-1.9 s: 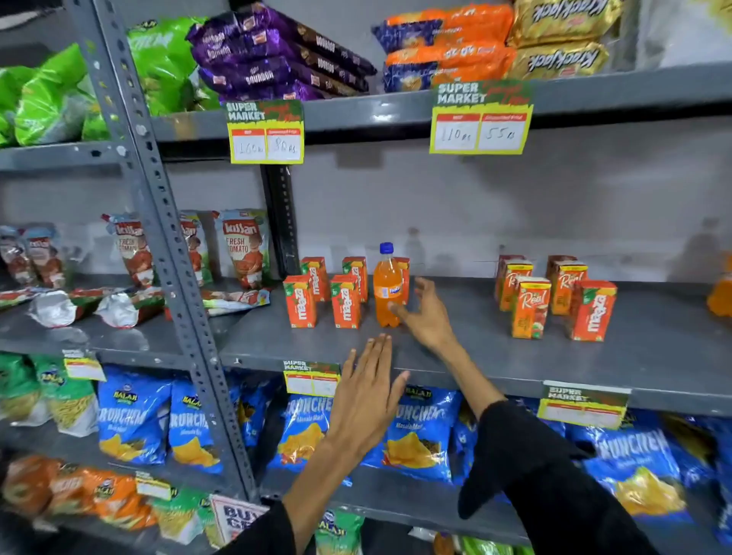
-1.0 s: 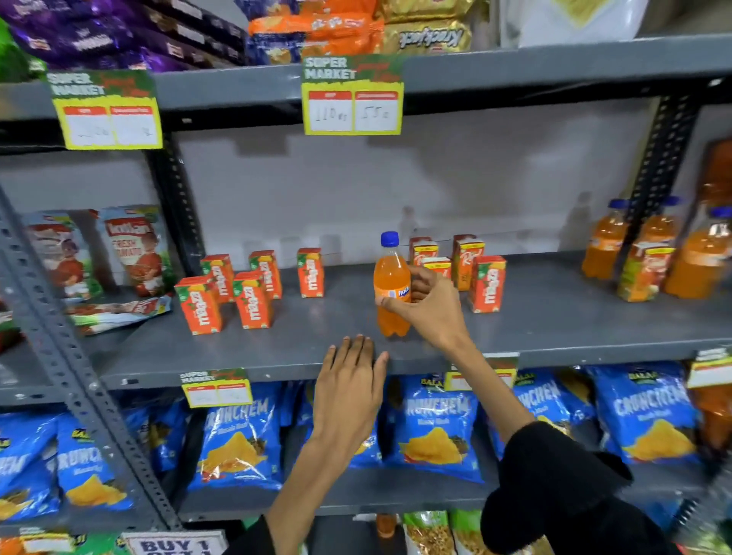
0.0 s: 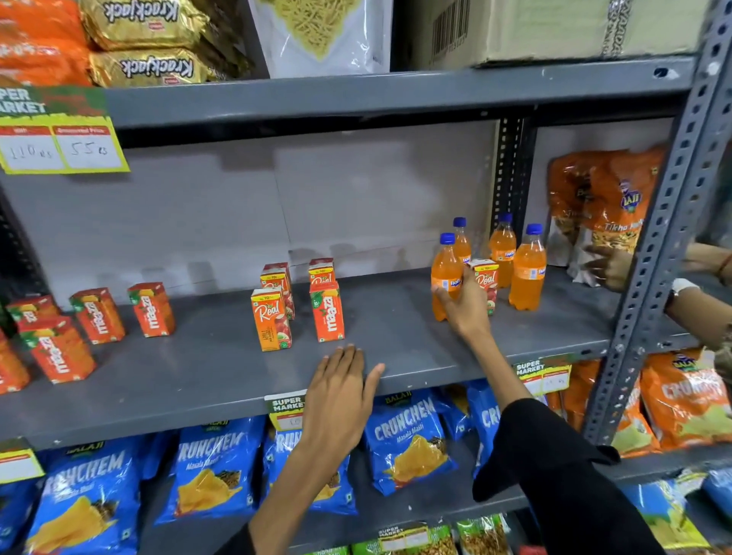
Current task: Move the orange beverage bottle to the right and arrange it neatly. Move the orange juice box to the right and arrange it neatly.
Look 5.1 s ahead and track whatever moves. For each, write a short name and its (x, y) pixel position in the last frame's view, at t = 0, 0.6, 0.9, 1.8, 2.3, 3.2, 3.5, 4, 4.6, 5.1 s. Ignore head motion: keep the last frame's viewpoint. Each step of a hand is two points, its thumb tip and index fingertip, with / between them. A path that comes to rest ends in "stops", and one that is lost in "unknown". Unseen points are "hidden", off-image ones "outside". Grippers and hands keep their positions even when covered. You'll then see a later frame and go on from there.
red-orange Maaza juice box: (327, 311) (327, 311) (327, 311) (201, 346) (122, 340) (116, 342) stops
orange Real juice box: (484, 286) (484, 286) (484, 286) (484, 286) (484, 286) (484, 286) (484, 286) (483, 283) (461, 301) (323, 314)
left hand: (379, 367)/(358, 354) (350, 372)/(331, 362) (287, 381)/(275, 377) (139, 420)/(137, 408) (85, 430)/(83, 413) (221, 401)/(215, 384) (314, 391)/(295, 377) (316, 391)/(300, 376) (316, 390)/(299, 374) (309, 388)/(299, 375)
right hand: (434, 287)/(451, 267) (402, 321)/(420, 295) (313, 321)/(340, 313) (167, 358)/(189, 354) (90, 353)/(124, 345) (298, 323)/(298, 324) (426, 303)/(436, 302) (470, 298)/(507, 284) (434, 313)/(465, 306) (303, 327)/(336, 313)

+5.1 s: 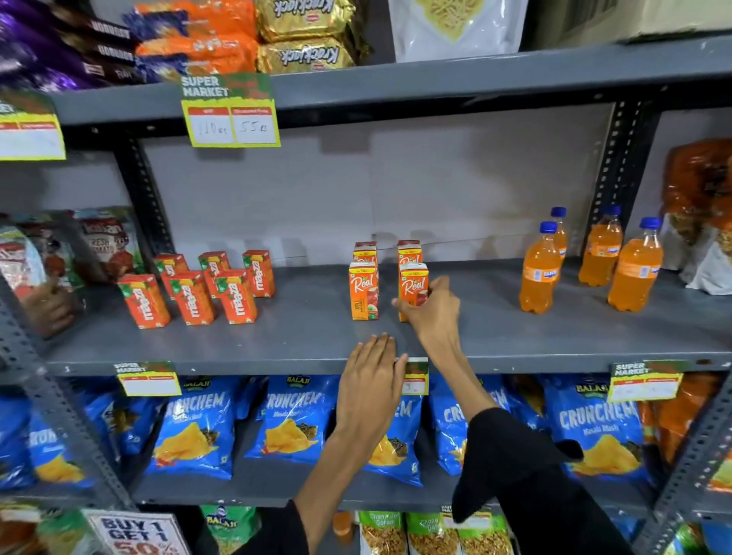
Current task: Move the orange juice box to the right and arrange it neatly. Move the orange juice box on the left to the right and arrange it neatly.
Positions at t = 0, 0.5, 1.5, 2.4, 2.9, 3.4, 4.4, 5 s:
left hand: (400, 356)/(387, 344) (394, 355)/(381, 336) (205, 311)/(176, 305) (204, 311)/(175, 304) (212, 313)/(165, 294) (356, 307)/(326, 287) (381, 309)/(351, 302) (387, 310)/(347, 301)
right hand: (394, 301)/(425, 291) (387, 304)/(429, 286) (210, 316)/(252, 301) (221, 317)/(256, 300) (228, 313)/(262, 301) (390, 302)/(409, 289) (393, 312)/(423, 295) (403, 310)/(434, 292)

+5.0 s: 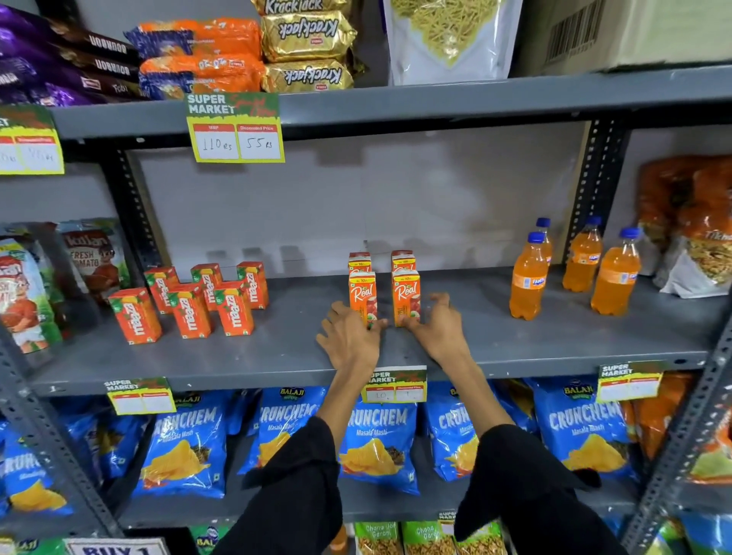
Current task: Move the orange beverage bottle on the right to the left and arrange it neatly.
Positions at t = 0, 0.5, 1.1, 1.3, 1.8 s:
orange soda bottle with blue cap: (528, 277) (528, 277) (528, 274) (541, 274) (550, 272)
left hand: (385, 320)/(344, 311) (508, 295)/(489, 281) (546, 304)/(520, 292) (557, 304)/(536, 291) (566, 299)/(543, 287)
right hand: (400, 320)/(429, 301) (554, 282)/(583, 265) (595, 301)/(610, 297) (598, 300)/(617, 290) (605, 296)/(624, 285)

